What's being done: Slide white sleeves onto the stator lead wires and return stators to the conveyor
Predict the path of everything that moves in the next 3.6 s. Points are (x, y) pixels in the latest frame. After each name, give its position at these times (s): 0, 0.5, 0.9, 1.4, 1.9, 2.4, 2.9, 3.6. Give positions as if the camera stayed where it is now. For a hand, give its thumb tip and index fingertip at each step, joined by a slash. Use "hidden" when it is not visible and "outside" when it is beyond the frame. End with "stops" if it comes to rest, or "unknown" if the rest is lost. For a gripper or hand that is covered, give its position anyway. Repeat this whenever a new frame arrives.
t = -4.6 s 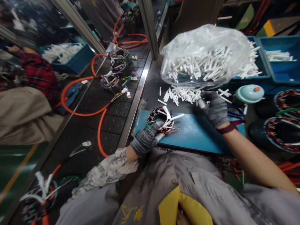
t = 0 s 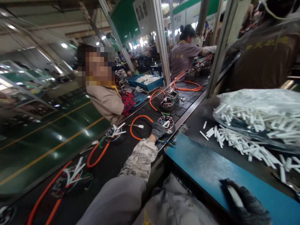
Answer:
stator with orange cable: hidden hidden (207, 159) (208, 162) (210, 163) (211, 162) (212, 165) (210, 156)
right hand: (229, 190)/(225, 183) (225, 185)/(223, 171) (225, 174)/(217, 165) (219, 162)/(214, 160) (212, 167)/(211, 166) (205, 164)/(212, 169) (229, 177)/(226, 169) (242, 161)/(244, 159)

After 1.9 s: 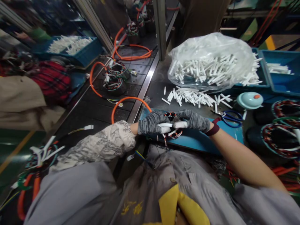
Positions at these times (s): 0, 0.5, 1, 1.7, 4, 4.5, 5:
stator with orange cable: (171, 126) (173, 124) (175, 125) (175, 117) stops
white sleeve: hidden hidden hidden hidden (200, 132) (199, 130) (178, 132)
left hand: (169, 129)/(166, 129) (171, 128)/(163, 129) (180, 132)/(176, 124) (159, 134)/(165, 125) (166, 133)/(173, 128) (166, 134)/(173, 129) (167, 133)/(167, 127)
right hand: (174, 127)/(174, 126) (168, 128)/(175, 129) (187, 128)/(185, 123) (195, 111)/(196, 109) (197, 132)/(196, 129) (195, 132)/(193, 128) (179, 132)/(174, 139)

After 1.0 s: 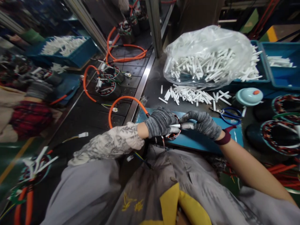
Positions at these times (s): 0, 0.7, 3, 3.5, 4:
stator with orange cable: (170, 126) hidden (170, 117) (168, 116) (168, 115)
white sleeve: hidden hidden (197, 131) (197, 129) (175, 132)
left hand: (178, 131)/(174, 123) (156, 135)/(162, 125) (164, 133)/(171, 128) (164, 134)/(171, 128) (165, 133)/(165, 127)
right hand: (184, 128)/(182, 122) (193, 109)/(194, 106) (194, 131)/(194, 128) (193, 132)/(191, 128) (176, 132)/(172, 139)

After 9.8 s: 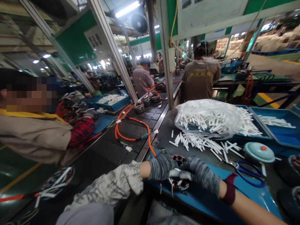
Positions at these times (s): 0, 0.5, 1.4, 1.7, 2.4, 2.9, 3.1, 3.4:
stator with orange cable: (179, 172) (180, 174) (179, 163) (180, 165) (180, 164) stops
white sleeve: hidden hidden hidden hidden (199, 167) (201, 165) (193, 167) (190, 167)
right hand: (179, 173)/(179, 171) (197, 183)/(197, 182) (215, 151)/(216, 152) (217, 151)/(218, 149) (201, 170)/(195, 164) (201, 170)/(195, 161) (196, 166)/(191, 164) (196, 166)/(190, 163)

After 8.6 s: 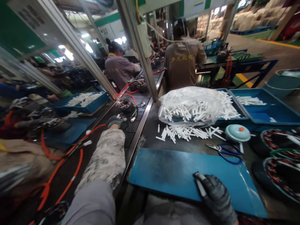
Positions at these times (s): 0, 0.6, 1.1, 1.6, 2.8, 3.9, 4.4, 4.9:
stator with orange cable: (120, 122) (140, 148) (166, 158) (166, 160) (164, 167) (165, 165) (169, 166) (169, 164)
white sleeve: hidden hidden hidden hidden hidden hidden (197, 141) (190, 169)
left hand: (129, 116)/(123, 118) (145, 152)/(144, 147) (162, 161)/(166, 140) (168, 156)/(168, 150) (166, 168)/(161, 164) (155, 176)/(160, 169) (170, 183)/(169, 167) (162, 182)/(170, 175)
right hand: (201, 181)/(197, 174) (200, 179)/(196, 173) (190, 163)/(186, 153) (173, 156)/(167, 152) (165, 169)/(165, 164) (177, 153)/(173, 149) (196, 140)/(197, 135) (191, 172)/(188, 166)

